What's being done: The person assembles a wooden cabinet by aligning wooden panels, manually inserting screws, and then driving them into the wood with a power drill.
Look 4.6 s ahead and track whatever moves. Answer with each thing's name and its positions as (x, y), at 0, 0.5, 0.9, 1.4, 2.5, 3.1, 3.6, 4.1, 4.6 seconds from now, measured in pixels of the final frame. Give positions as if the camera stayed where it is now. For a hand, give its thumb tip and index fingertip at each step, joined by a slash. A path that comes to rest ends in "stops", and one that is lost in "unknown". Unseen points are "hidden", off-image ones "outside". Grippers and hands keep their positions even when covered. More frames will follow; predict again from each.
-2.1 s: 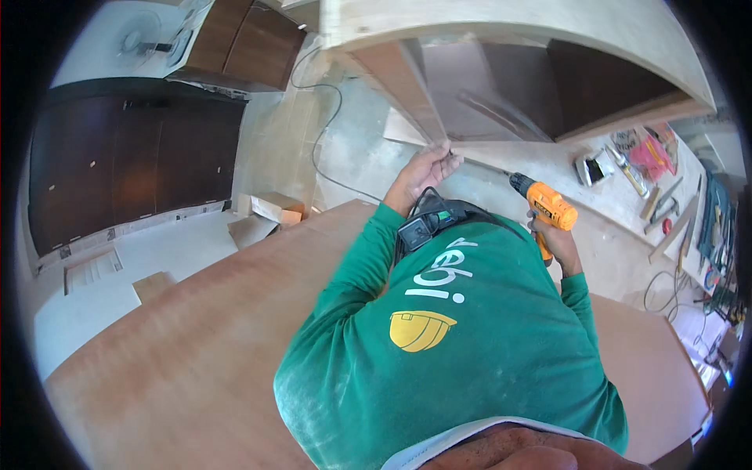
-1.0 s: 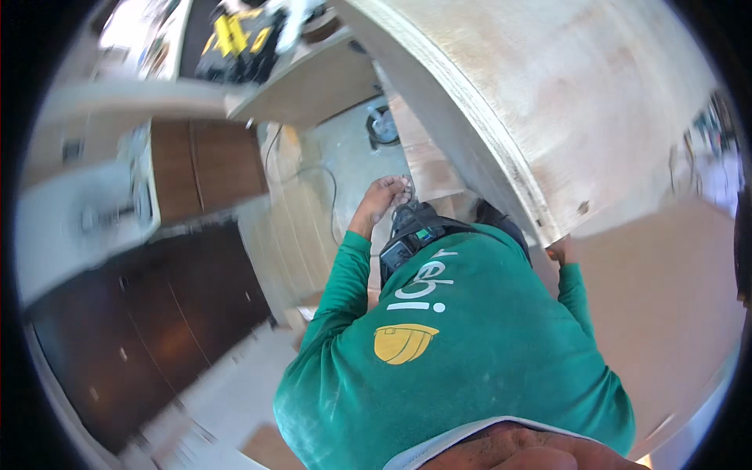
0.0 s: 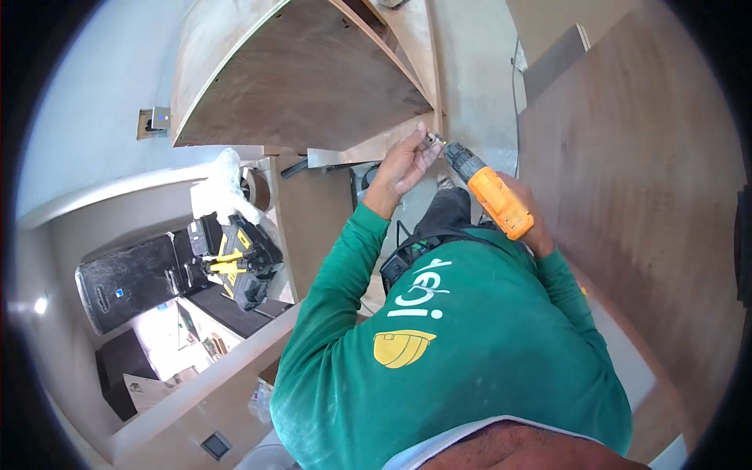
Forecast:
orange cordless drill: (491, 193) (485, 208) (467, 200) (457, 194) (435, 176) (429, 177) (423, 174) (426, 171) (419, 163)
small dark screw: (432, 136) (439, 137) (431, 125) (431, 119) (419, 116) (415, 114) (409, 111) (420, 117) (419, 110)
left hand: (419, 127)/(428, 133) (431, 119)/(437, 130) (424, 107)/(429, 118) (422, 105)/(429, 112) (413, 108)/(420, 111) (412, 103)/(418, 112) (409, 103)/(413, 109) (398, 127)/(405, 104) (398, 73)/(385, 65)
right hand: (483, 208)/(482, 188) (477, 215)/(485, 199) (456, 209)/(465, 192) (446, 202)/(458, 177) (426, 186)/(435, 169) (419, 185)/(429, 167) (411, 183)/(422, 162) (417, 181)/(428, 162) (407, 176)/(419, 159)

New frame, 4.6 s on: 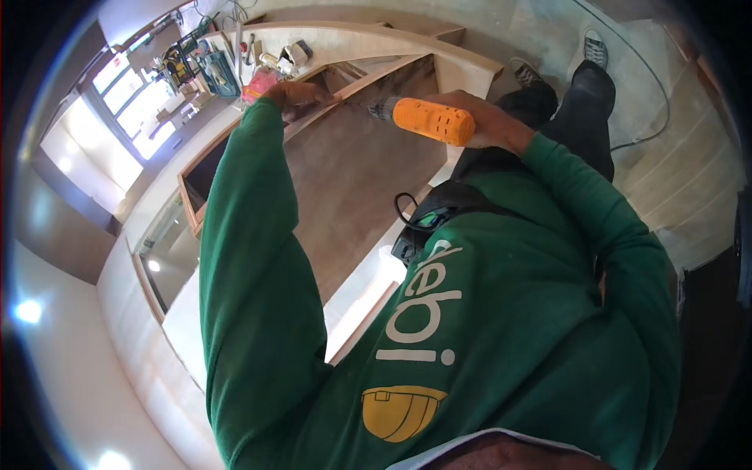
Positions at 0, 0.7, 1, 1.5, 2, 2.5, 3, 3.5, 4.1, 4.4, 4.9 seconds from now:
orange cordless drill: (425, 119) (424, 125) (425, 120) (426, 120) (424, 119) (422, 121) (420, 120) (420, 120) (411, 119) (409, 120) (414, 111)
left hand: (335, 98)/(330, 104) (333, 102)/(335, 110) (331, 103)/(333, 111) (332, 103)/(335, 111) (332, 104)/(336, 111) (331, 105)/(333, 109) (331, 104)/(335, 108) (349, 117)/(340, 118) (343, 147)/(311, 111) (343, 143)/(306, 110) (352, 141)/(314, 114)
right hand: (435, 139)/(419, 117) (436, 140)/(424, 120) (437, 140)/(430, 124) (432, 141)/(426, 122) (429, 140)/(422, 125) (430, 146)/(421, 129) (428, 140)/(423, 127) (429, 134)/(423, 121) (418, 134)/(420, 119) (416, 136)/(415, 120) (429, 135)/(424, 98)

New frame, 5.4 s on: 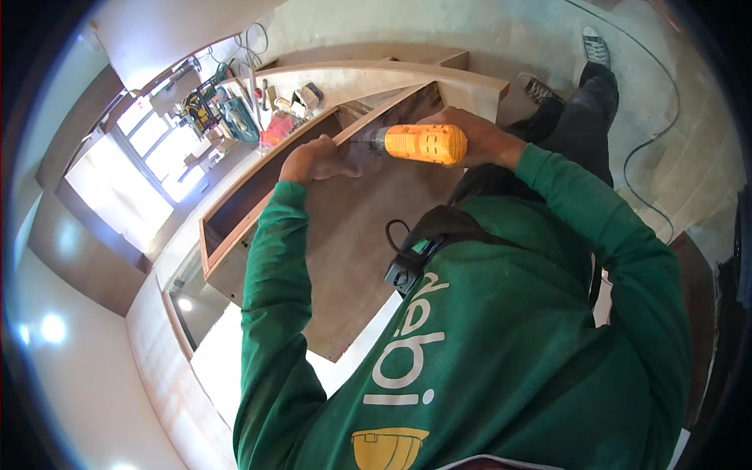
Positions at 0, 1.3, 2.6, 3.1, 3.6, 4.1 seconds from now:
orange cordless drill: (418, 142) (417, 146) (604, 31) (349, 79) (372, 136) (367, 123)
left hand: (357, 177)/(330, 154) (359, 176)/(325, 149) (422, 252)/(416, 224) (273, 316)/(269, 318) (297, 345)/(309, 349) (264, 338)/(271, 332)
right hand: (429, 157)/(423, 139) (431, 141)/(428, 131) (640, 55)/(627, 36) (408, 44)/(396, 41) (422, 111)/(409, 107) (417, 41)/(420, 40)

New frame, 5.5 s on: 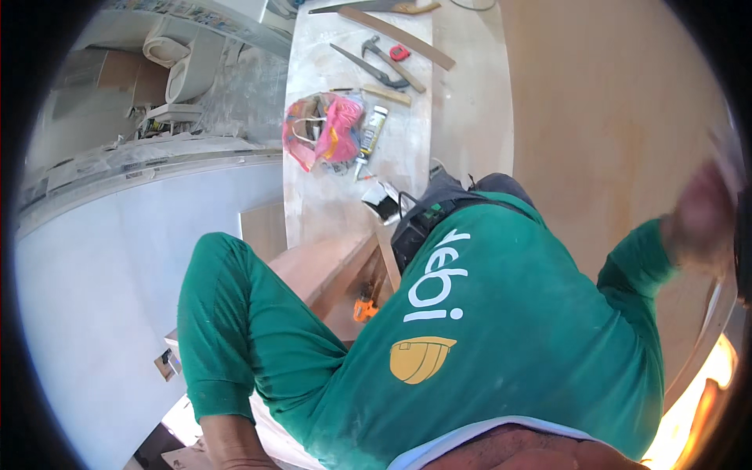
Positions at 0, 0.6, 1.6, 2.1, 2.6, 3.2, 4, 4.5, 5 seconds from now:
yellow pencil: hidden outside (523, 35) outside outside hidden hidden hidden hidden
left hand: outside (236, 430)/(223, 409) (341, 89)/(336, 92) (363, 95)/(357, 100) (454, 128)/(441, 129) (452, 28)/(450, 34) outside outside outside

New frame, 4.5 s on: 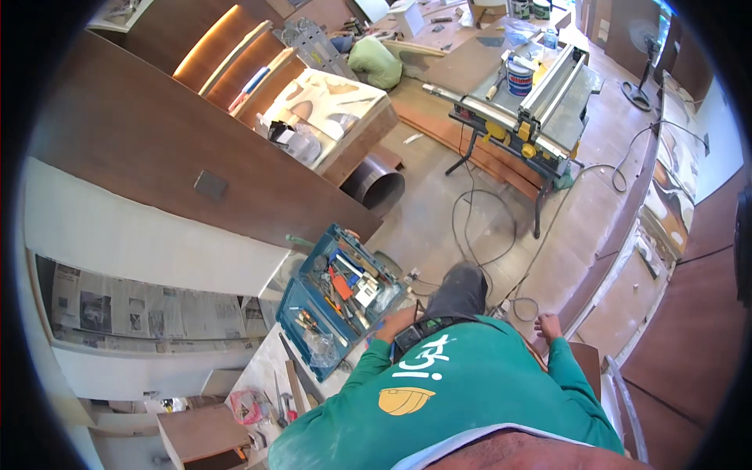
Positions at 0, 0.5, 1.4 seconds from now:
left hand: (422, 316)/(422, 308) (387, 268)/(382, 262) (212, 109)/(193, 117)
right hand: (538, 316)/(535, 318) (520, 300)/(518, 304) (413, 135)/(418, 137)

